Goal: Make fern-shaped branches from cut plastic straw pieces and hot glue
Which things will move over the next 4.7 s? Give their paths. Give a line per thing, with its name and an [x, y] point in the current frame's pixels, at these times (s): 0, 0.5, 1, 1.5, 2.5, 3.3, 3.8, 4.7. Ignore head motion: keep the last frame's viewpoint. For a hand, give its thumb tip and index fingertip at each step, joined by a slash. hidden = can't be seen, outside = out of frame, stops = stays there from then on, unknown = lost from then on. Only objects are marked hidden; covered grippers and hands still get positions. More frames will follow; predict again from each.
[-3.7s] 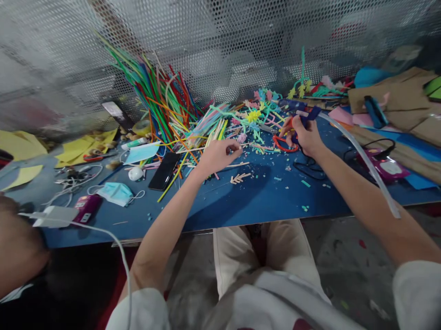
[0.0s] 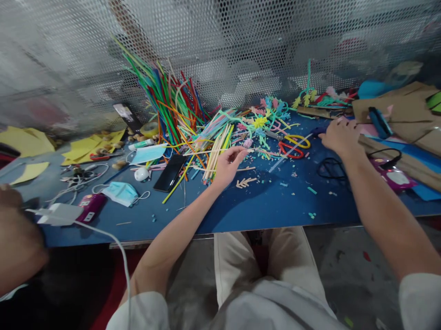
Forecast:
cream fern-shaped straw branch: [245, 182] [245, 182] [245, 182] [245, 182] [244, 185] [244, 151] [251, 150] [257, 154]
long cream plastic straw: [217, 151] [226, 150] [223, 150] [222, 150] [230, 149] [234, 147] hidden hidden
left hand: [247, 151]/[246, 153] [259, 165]/[257, 166] [259, 166]/[258, 166] [260, 166]/[258, 167] [250, 185]/[242, 183] [244, 151]/[241, 145] [250, 158]/[246, 150] [258, 160]/[252, 156]

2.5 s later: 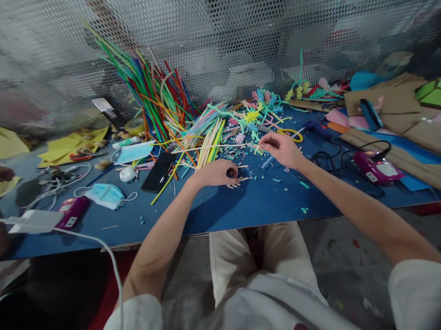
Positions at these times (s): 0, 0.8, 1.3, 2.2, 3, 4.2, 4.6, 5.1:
cream fern-shaped straw branch: [236, 182] [234, 147] [241, 146] [247, 150] stops
left hand: [242, 182]/[234, 180] [235, 148]/[232, 142] [241, 155]/[237, 147] [248, 157]/[243, 153] [248, 156]/[240, 153] [252, 158]/[243, 147] [248, 158]/[242, 150] [240, 153]/[238, 155]
right hand: [258, 146]/[259, 147] [261, 141]/[261, 142] [260, 150]/[256, 152] [259, 155]/[254, 158] [255, 154]/[254, 156] [257, 150]/[256, 149] stops

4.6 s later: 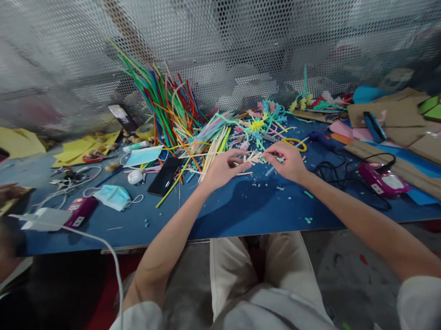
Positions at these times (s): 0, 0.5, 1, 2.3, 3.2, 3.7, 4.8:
cream fern-shaped straw branch: [255, 158] [252, 157] [250, 158] [251, 154] [252, 154] [253, 155] [238, 197]
left hand: [253, 165]/[248, 157] [246, 160]/[243, 161] [243, 160]/[241, 163] [245, 152]/[244, 155] [245, 152]/[244, 156] [245, 152]/[245, 158] [232, 166]/[230, 167]

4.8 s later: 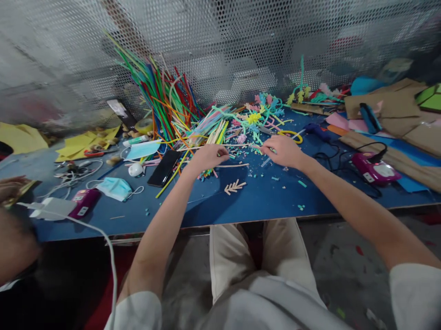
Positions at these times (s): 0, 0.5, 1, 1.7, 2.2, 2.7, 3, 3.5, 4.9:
red and yellow scissors: [289, 137] [289, 137] [276, 141] [278, 132] [262, 113] [237, 137] [235, 136] [227, 139] [272, 134]
long cream plastic straw: [231, 146] [231, 145] [214, 145] stops
cream plastic straw: [226, 166] [235, 159] [238, 153] [234, 145] [223, 135] [226, 137] [223, 147] [223, 150] [221, 171]
left hand: [228, 158]/[227, 159] [237, 161]/[234, 162] [245, 153]/[246, 153] [235, 148]/[235, 148] [224, 137]/[226, 138] [228, 140]/[229, 141] [231, 143]/[232, 147] [232, 144]/[235, 148] [167, 119]/[170, 117]
right hand: [260, 151]/[263, 156] [278, 153]/[278, 150] [281, 145]/[288, 140] [280, 141]/[294, 140] [265, 120]/[274, 120] [244, 162]/[259, 157] [243, 166]/[260, 160] [243, 170]/[258, 162] [272, 143]/[279, 137]

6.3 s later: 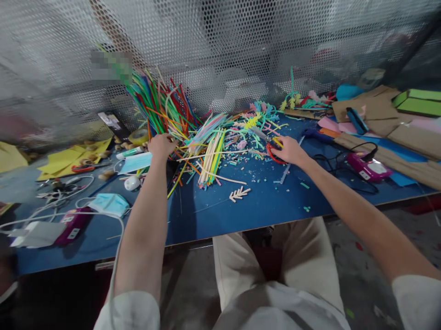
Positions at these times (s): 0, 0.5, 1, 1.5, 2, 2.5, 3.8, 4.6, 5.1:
red and yellow scissors: [271, 145] [271, 146] [272, 146] [273, 147] [278, 143] [278, 139] [271, 149] [271, 153] [271, 154]
short cream straw piece: hidden hidden hidden hidden hidden [181, 135] [241, 139] stops
left hand: [176, 142]/[172, 140] [174, 143]/[168, 143] [173, 144]/[170, 143] [170, 145]/[167, 145] [174, 145]/[168, 146] [188, 133]/[187, 133] [240, 140]/[241, 141] [244, 143]/[244, 148] [245, 144]/[245, 148]
right hand: [271, 149]/[273, 147] [270, 151]/[273, 150] [268, 151]/[272, 148] [269, 152]/[271, 146] [270, 149]/[273, 145] [267, 143]/[269, 140] [252, 165]/[264, 157] stops

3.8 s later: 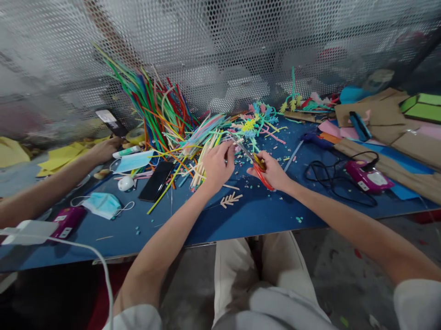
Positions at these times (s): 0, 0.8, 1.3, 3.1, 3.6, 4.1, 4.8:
red and yellow scissors: [257, 163] [256, 168] [256, 168] [263, 147] [270, 142] [270, 139] [271, 146]
short cream straw piece: [234, 145] [235, 147] [235, 147] hidden [180, 121] [199, 125] [230, 156]
left hand: [232, 146]/[235, 146] [236, 149]/[238, 153] [237, 150]/[238, 154] [190, 129]/[185, 130] [184, 123]/[184, 123] [198, 124]/[197, 127] [232, 155]/[229, 156]
right hand: [244, 172]/[258, 164] [244, 173]/[259, 165] [244, 173]/[258, 165] [258, 152]/[268, 151] [266, 148]/[274, 143] [269, 141]/[269, 134] [308, 141]/[318, 127]

